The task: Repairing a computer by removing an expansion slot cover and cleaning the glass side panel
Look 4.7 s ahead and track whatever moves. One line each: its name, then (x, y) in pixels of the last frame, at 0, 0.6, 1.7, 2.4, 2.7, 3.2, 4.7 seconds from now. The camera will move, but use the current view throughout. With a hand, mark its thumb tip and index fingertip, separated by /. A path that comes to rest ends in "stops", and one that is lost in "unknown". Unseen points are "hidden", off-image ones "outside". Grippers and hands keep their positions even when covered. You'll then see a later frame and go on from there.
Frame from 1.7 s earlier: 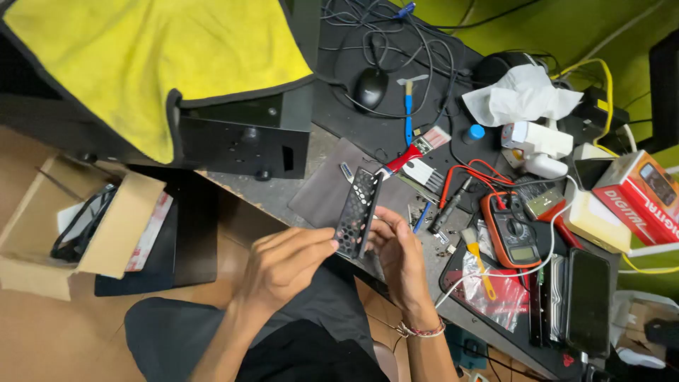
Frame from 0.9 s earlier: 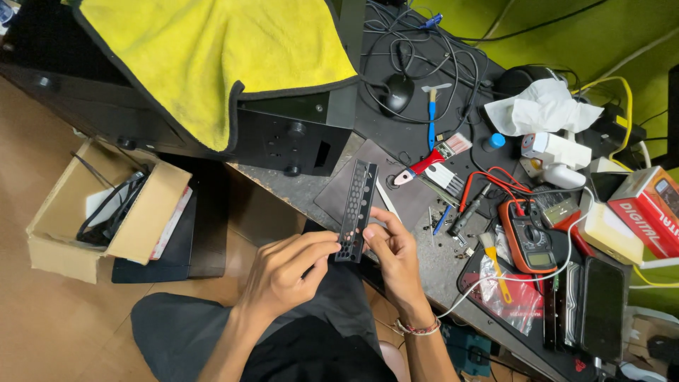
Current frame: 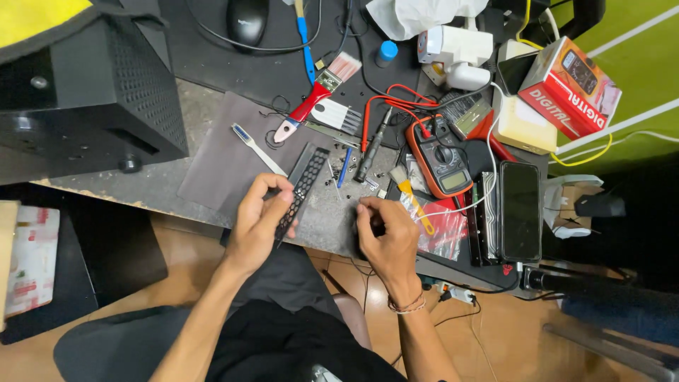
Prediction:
black perforated expansion slot cover: (300, 192) (307, 184) (287, 157) (292, 163) (298, 164) (298, 165) (320, 175)
left hand: (282, 192)/(288, 189) (291, 187)/(294, 169) (275, 162)/(270, 149) (272, 165)/(273, 153) (279, 168)/(279, 155) (279, 170)/(281, 159) (324, 201)/(329, 195)
right hand: (362, 207)/(359, 204) (354, 194)/(351, 190) (361, 190)/(357, 186) (355, 176)/(357, 169) (351, 175)/(352, 162) (344, 159)/(345, 158) (329, 204)/(336, 196)

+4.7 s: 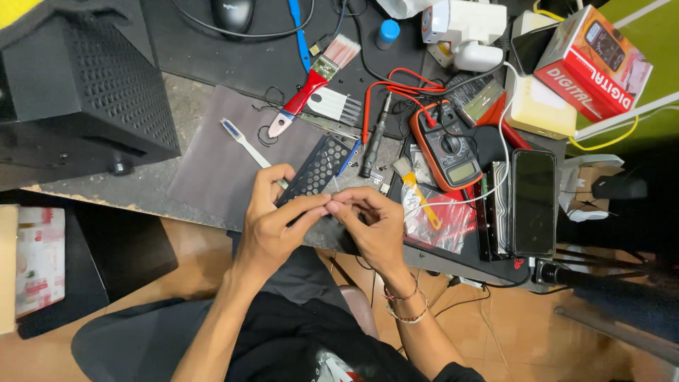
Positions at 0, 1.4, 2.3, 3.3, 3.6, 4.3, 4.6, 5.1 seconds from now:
black perforated expansion slot cover: (315, 175) (292, 165) (291, 164) (289, 163) (277, 158) (283, 161) (284, 155) (281, 148)
small screw: (330, 203) (311, 188) (310, 187) (302, 185) (294, 180) (300, 180) (303, 172) (299, 167)
left hand: (320, 203)/(325, 196) (305, 186)/(302, 183) (303, 188)/(304, 183) (297, 188)/(296, 182) (290, 183)/(290, 177) (297, 186)/(294, 180) (303, 178)/(298, 172) (298, 173)/(293, 167)
right hand: (327, 204)/(334, 195) (333, 168)/(337, 168) (317, 189)/(316, 190) (357, 167)/(354, 164) (339, 160)/(339, 142) (336, 163)/(335, 151) (350, 168)/(357, 142) (367, 149)/(371, 140)

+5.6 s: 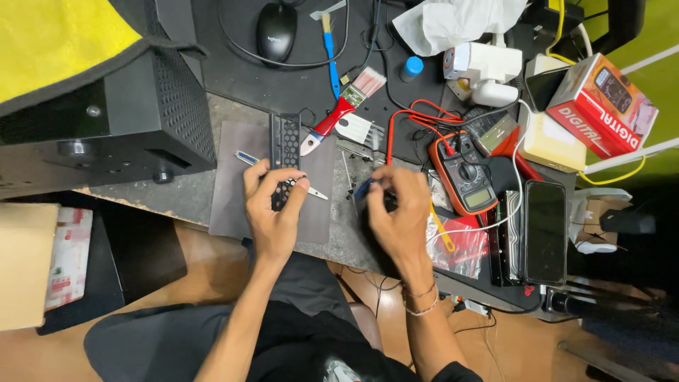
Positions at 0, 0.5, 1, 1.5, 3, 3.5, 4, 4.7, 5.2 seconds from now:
black perforated expansion slot cover: (284, 161) (290, 165) (279, 165) (285, 159) (271, 161) (272, 148) (263, 171) stops
black precision screwdriver: (384, 199) (322, 205) (294, 202) (312, 208) (334, 217) (348, 214) (324, 220) outside hidden
yellow microfiber cloth: (55, 40) (55, 40) (55, 40) (55, 40) (55, 40) (55, 40) (55, 40) (55, 40) (126, 70)
left hand: (303, 182)/(301, 176) (306, 188)/(302, 182) (296, 187)/(293, 181) (305, 186)/(301, 178) (306, 189)/(305, 184) (313, 182)/(314, 177) (298, 192)/(296, 176) (78, 241)/(70, 225) outside
right hand: (373, 187)/(373, 178) (346, 201)/(332, 170) (324, 209)/(314, 173) (335, 211)/(323, 198) (344, 214)/(324, 214) (353, 209)/(332, 204) (340, 213)/(327, 206) (230, 174)/(229, 169) (230, 87)/(239, 88)

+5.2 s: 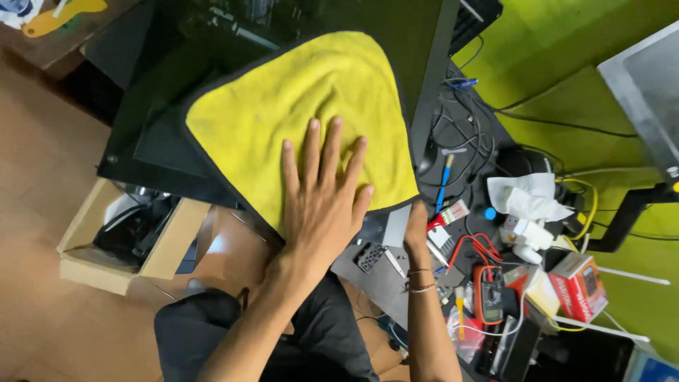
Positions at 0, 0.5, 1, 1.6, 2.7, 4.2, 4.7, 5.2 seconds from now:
yellow microfiber cloth: (308, 127) (327, 151) (326, 153) (277, 102) (349, 130) (349, 124) (356, 116) (361, 143)
tinted glass side panel: (271, 80) (271, 80) (271, 80) (271, 80) (298, 89) (295, 87) (300, 74) (305, 69)
left hand: (374, 186)/(363, 136) (430, 198)/(433, 157) (438, 195)/(418, 129) (270, 15)/outside outside outside outside outside
right hand: (399, 200)/(399, 198) (400, 203)/(405, 194) (474, 144)/(467, 139) outside (398, 20)/outside (409, 14)/outside (451, 18)/(471, 13) (458, 63)/(432, 83)

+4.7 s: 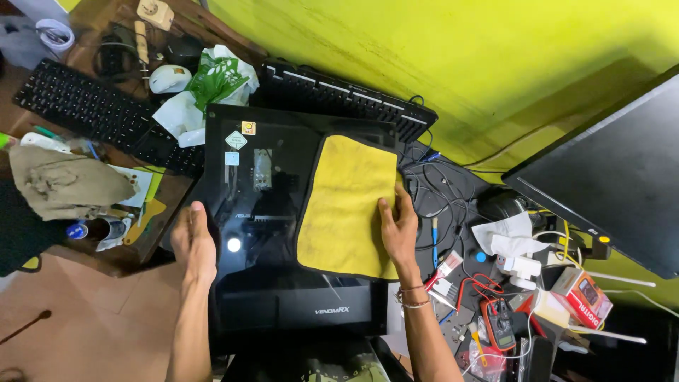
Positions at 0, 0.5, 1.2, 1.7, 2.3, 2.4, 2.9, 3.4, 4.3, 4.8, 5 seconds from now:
yellow microfiber cloth: (350, 209) (359, 231) (381, 219) (393, 248) (434, 304) (437, 311) (431, 312) (351, 260) (150, 35) (184, 59) (192, 69)
tinted glass side panel: (299, 221) (302, 218) (319, 212) (337, 236) (378, 264) (382, 267) (372, 276) (282, 249) (92, 70) (144, 93) (154, 105)
left hand: (194, 209)/(207, 223) (199, 208)/(208, 222) (213, 186)/(222, 200) (247, 203)/(251, 208) (300, 230)/(302, 238) (305, 236)/(307, 244) (287, 264)/(293, 270) (157, 287)/(161, 289) outside (49, 120)/(54, 126) (67, 133)/(75, 136)
right hand: (383, 200)/(397, 182) (397, 219)/(384, 236) (418, 206)/(404, 223) (430, 239)/(417, 254) (477, 301)/(458, 307) (481, 306)/(460, 312) (471, 300)/(459, 313) (386, 241)/(380, 250) outside/(168, 18) (199, 28)/(207, 42) (204, 37)/(213, 50)

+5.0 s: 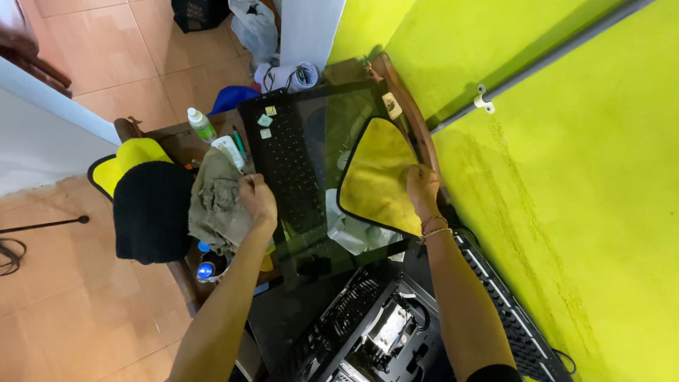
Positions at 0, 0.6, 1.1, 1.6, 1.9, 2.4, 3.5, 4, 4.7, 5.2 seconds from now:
yellow microfiber cloth: (380, 180) (381, 187) (428, 173) (398, 198) (391, 228) (427, 380) outside stops
tinted glass side panel: (327, 183) (325, 182) (322, 180) (309, 187) (309, 187) (309, 187) (309, 187) hidden hidden hidden
left hand: (257, 177)/(259, 183) (252, 176)/(255, 178) (257, 178)/(247, 182) (305, 202)/(295, 198) (392, 290)/(383, 257) outside outside outside outside outside
right hand: (414, 172)/(411, 183) (416, 178)/(412, 187) (484, 180)/(468, 185) (446, 209)/(436, 224) (427, 280)/(428, 275) outside outside outside outside outside

